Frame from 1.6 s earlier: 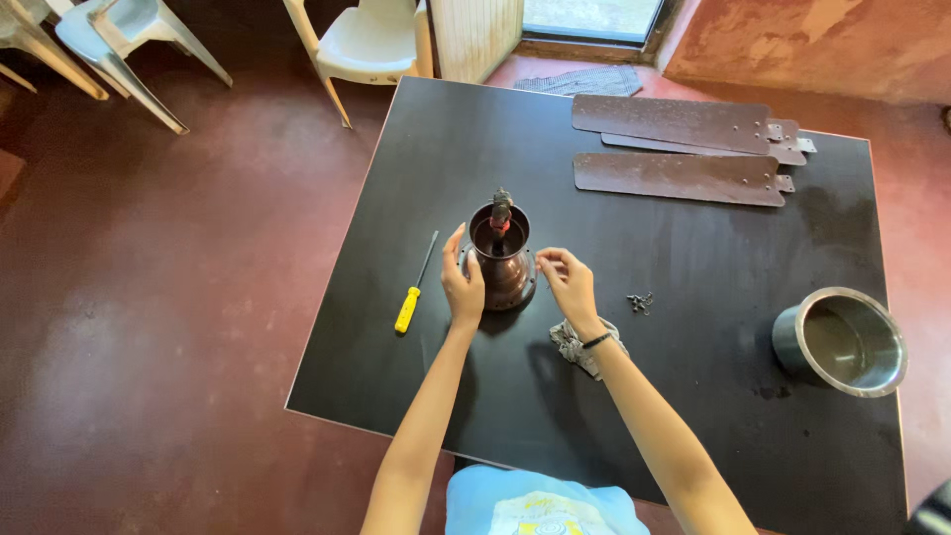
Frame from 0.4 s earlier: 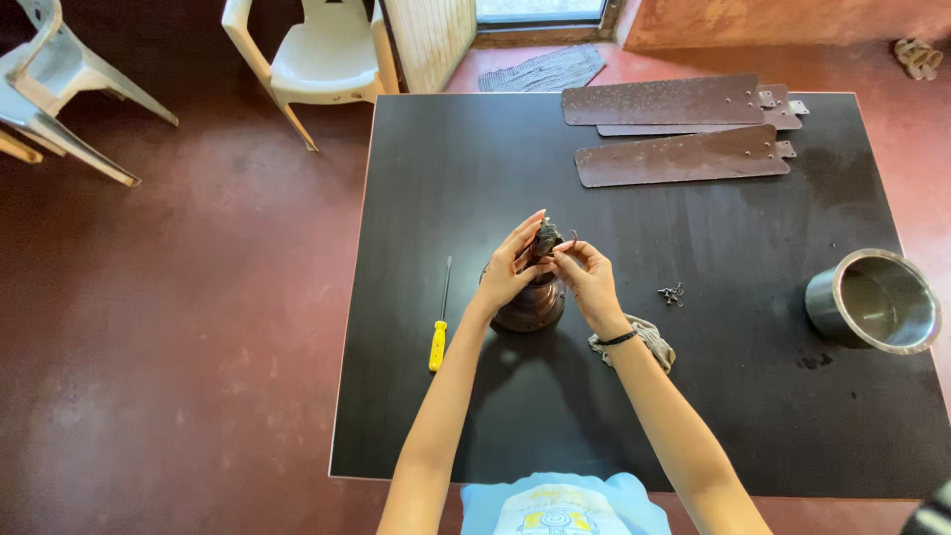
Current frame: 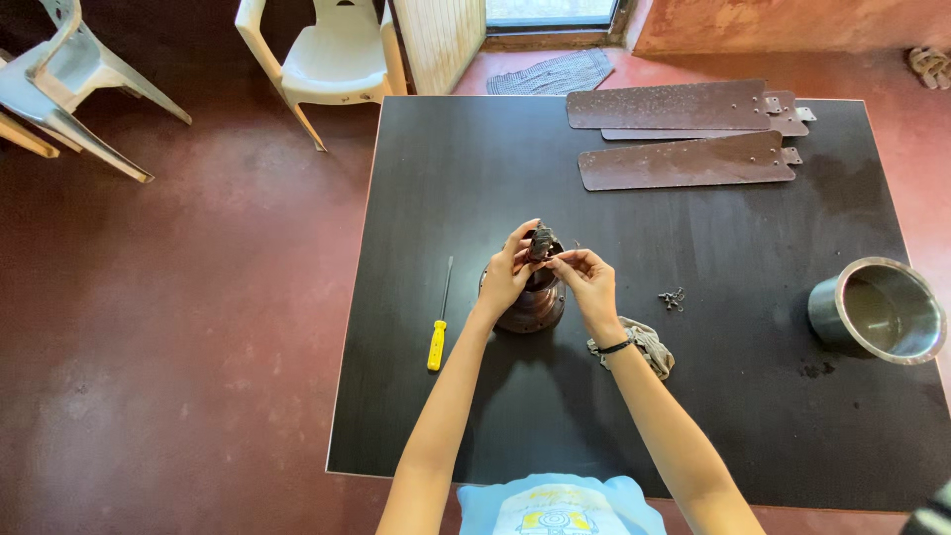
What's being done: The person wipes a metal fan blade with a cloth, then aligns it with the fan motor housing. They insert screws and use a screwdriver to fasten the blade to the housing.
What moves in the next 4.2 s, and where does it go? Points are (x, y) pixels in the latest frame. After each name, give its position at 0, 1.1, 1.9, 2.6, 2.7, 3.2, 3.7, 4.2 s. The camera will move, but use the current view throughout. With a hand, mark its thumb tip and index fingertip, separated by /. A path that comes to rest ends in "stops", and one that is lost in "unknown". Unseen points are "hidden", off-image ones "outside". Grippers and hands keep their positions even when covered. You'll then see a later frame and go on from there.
left hand: (535, 263)/(533, 221) (549, 261)/(508, 204) (547, 260)/(530, 205) (538, 261)/(538, 227) stops
right hand: (558, 260)/(559, 254) (549, 221)/(546, 216) (558, 217)/(551, 219) (552, 238)/(547, 231) (553, 239)/(546, 233) (544, 245)/(544, 243) (529, 259)/(546, 250) (555, 248)/(554, 244)

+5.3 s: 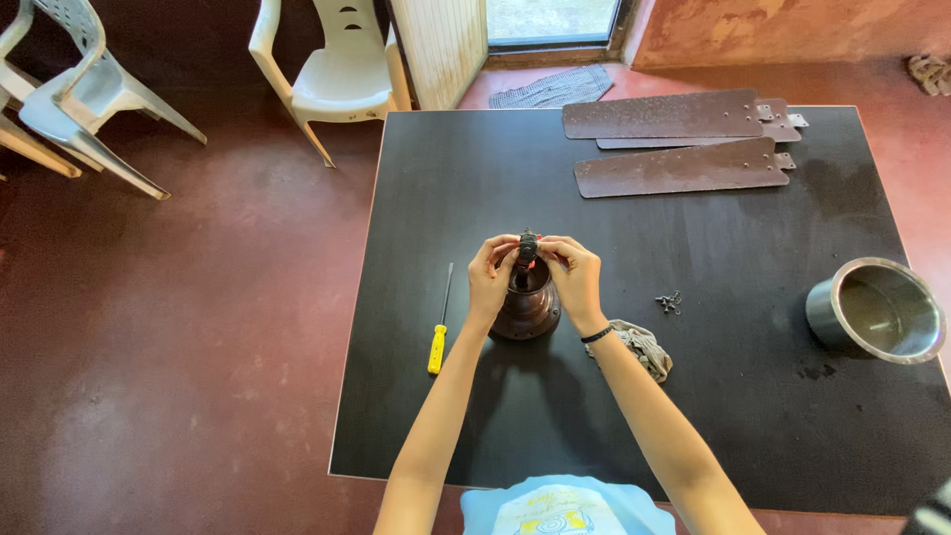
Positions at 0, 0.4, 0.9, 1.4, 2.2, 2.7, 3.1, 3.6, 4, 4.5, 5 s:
left hand: (518, 250)/(517, 239) (519, 251)/(523, 240) (512, 245)/(515, 247) (501, 243)/(507, 248) (513, 234)/(519, 236) (507, 233)/(513, 242) (500, 239)/(522, 229) (504, 241)/(513, 245) (506, 241)/(516, 241) (535, 263)/(523, 243) (520, 254)/(517, 239)
right hand: (542, 252)/(540, 245) (542, 248)/(564, 239) (539, 249)/(541, 237) (531, 253)/(533, 232) (531, 249)/(532, 230) (531, 250)/(532, 231) (532, 250)/(532, 229) (535, 247)/(535, 228) (537, 249)/(536, 226) (552, 271)/(558, 247) (549, 280)/(558, 255)

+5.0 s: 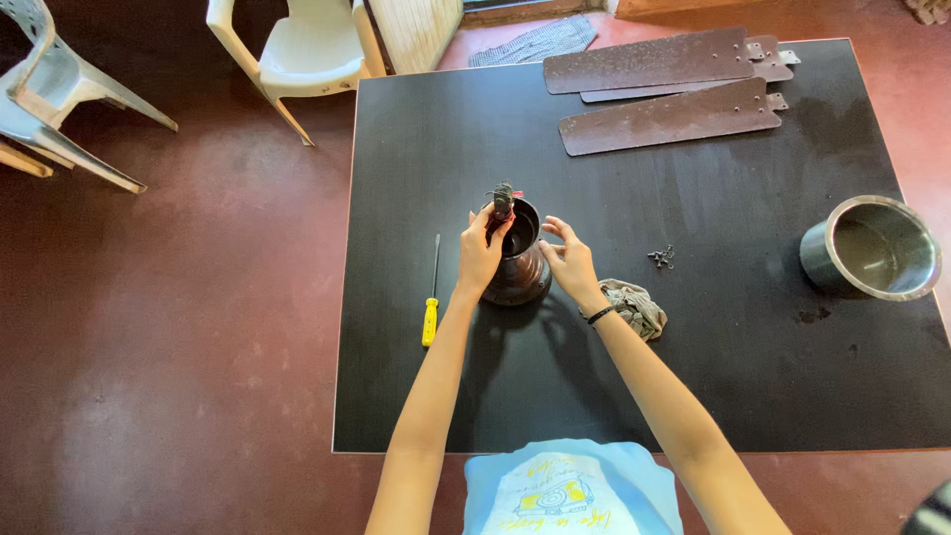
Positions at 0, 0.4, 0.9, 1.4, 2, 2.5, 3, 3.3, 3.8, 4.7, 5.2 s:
left hand: (509, 219)/(505, 203) (520, 226)/(506, 211) (516, 224)/(506, 207) (568, 256)/(567, 242) (612, 242)/(617, 238) (618, 256)/(623, 252) (635, 273)/(640, 269) (693, 270)/(700, 266) (739, 261)/(743, 256) (700, 197)/(699, 190) (687, 175)/(676, 174)
right hand: (542, 243)/(549, 217) (542, 240)/(545, 217) (544, 245)/(549, 220) (594, 255)/(592, 244) (662, 246)/(654, 245) (663, 256)/(653, 255) (691, 278)/(682, 273) (756, 271)/(745, 265) (804, 248)/(790, 242) (768, 167)/(759, 170) (739, 148)/(731, 153)

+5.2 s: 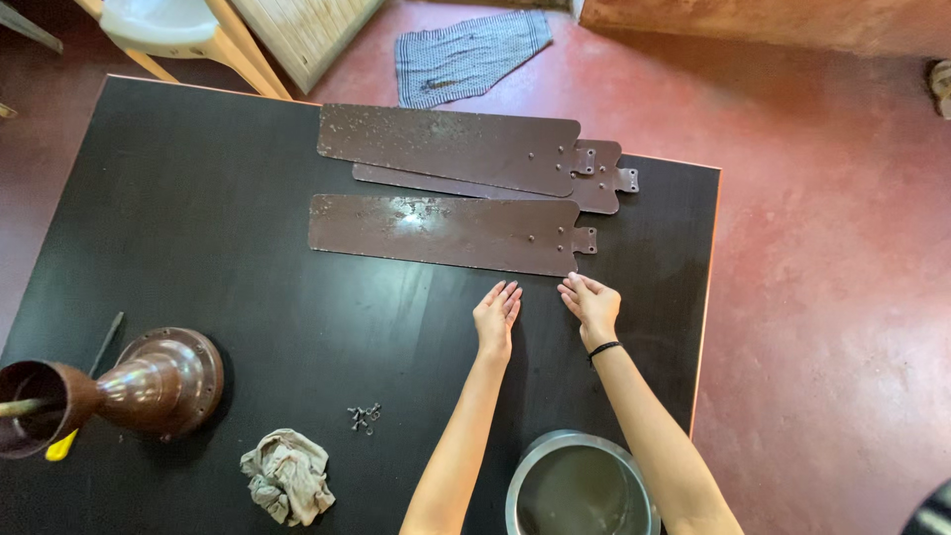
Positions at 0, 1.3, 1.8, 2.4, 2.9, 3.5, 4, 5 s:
brown metal fan blade: (446, 232) (432, 357) (428, 410) (406, 394) (355, 464) (383, 465) (352, 463) (354, 448)
left hand: (503, 291)/(503, 282) (468, 379)/(473, 377) (470, 430)/(480, 437) (258, 508)/(279, 477) (286, 415)/(306, 398) (306, 400)/(317, 382) (298, 399)/(321, 394) (273, 401)/(293, 395)
right hand: (574, 277)/(571, 277) (606, 400)/(607, 394) (551, 436)/(555, 433) (486, 369)/(480, 354) (352, 360)/(369, 332) (291, 474)/(326, 376) (297, 472)/(322, 385) (396, 377)/(384, 362)

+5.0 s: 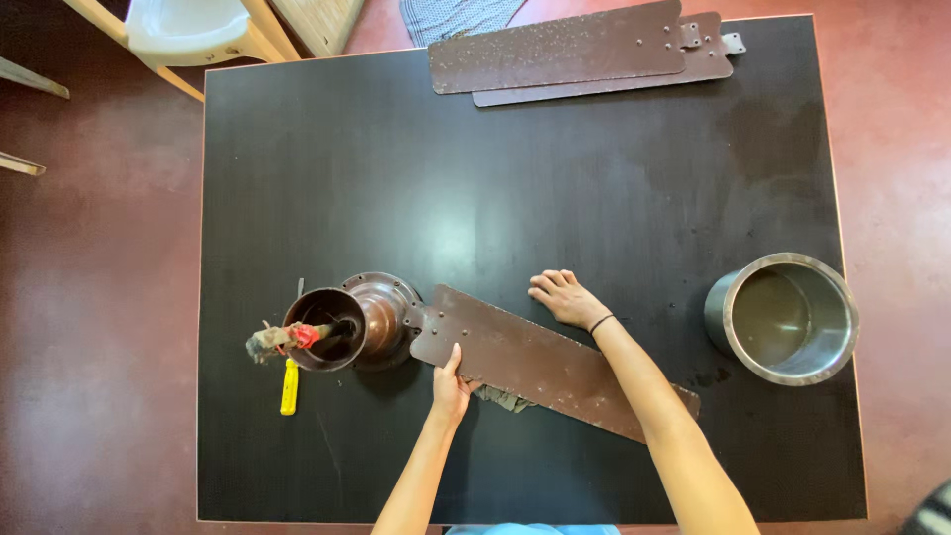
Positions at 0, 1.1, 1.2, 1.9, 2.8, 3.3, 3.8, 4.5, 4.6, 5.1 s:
brown metal fan blade: (547, 364) (566, 337) (568, 340) (564, 337) (562, 337) (566, 335) (563, 337) stops
left hand: (455, 346)/(463, 340) (466, 339)/(484, 331) (468, 338)/(486, 330) (477, 339)/(493, 332) (476, 336)/(493, 333) (476, 337)/(492, 332) (477, 337)/(493, 333) (465, 352)/(478, 354) (462, 365)/(473, 382) (504, 296)/(508, 291)
right hand: (548, 301)/(533, 292) (513, 382)/(506, 300) (515, 383)/(507, 299) (522, 382)/(499, 311) (520, 380)/(498, 312) unknown

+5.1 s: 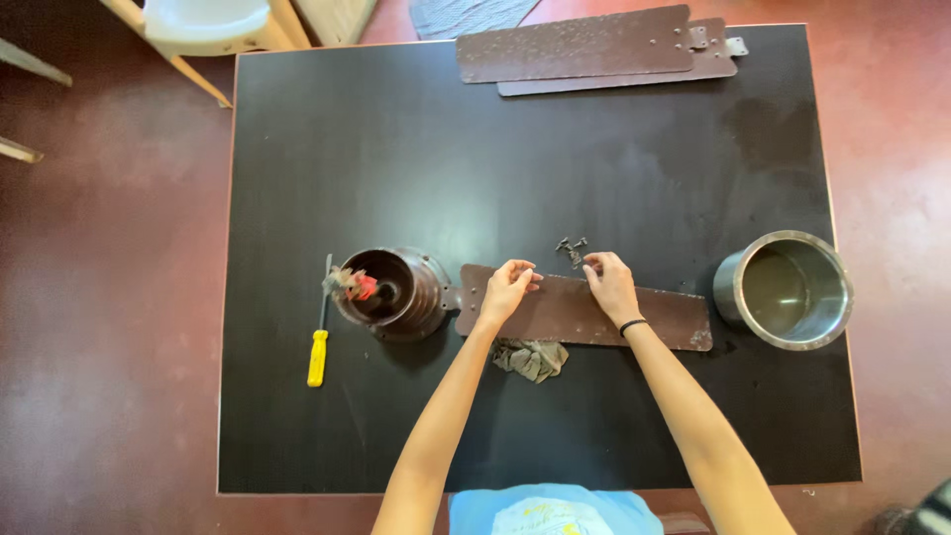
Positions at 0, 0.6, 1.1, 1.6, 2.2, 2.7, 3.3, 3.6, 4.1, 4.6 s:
small metal screw: hidden (572, 261) (570, 267) (473, 285) (468, 281) (469, 279) (461, 282) (453, 286) stops
left hand: (529, 271)/(532, 267) (545, 264)/(547, 261) (525, 275)/(530, 271) (475, 312)/(483, 310) (464, 314)/(473, 312) (464, 313)/(474, 311) (469, 313)/(477, 311) (467, 314)/(475, 313) (467, 314)/(475, 313) (505, 288)/(514, 286)
right hand: (585, 267)/(586, 259) (577, 264)/(579, 259) (570, 261)/(570, 262) (472, 284)/(476, 281) (466, 281)/(470, 277) (468, 279)/(471, 275) (465, 283)/(462, 278) (458, 292)/(452, 285) (459, 290)/(453, 284) (566, 247)/(568, 243)

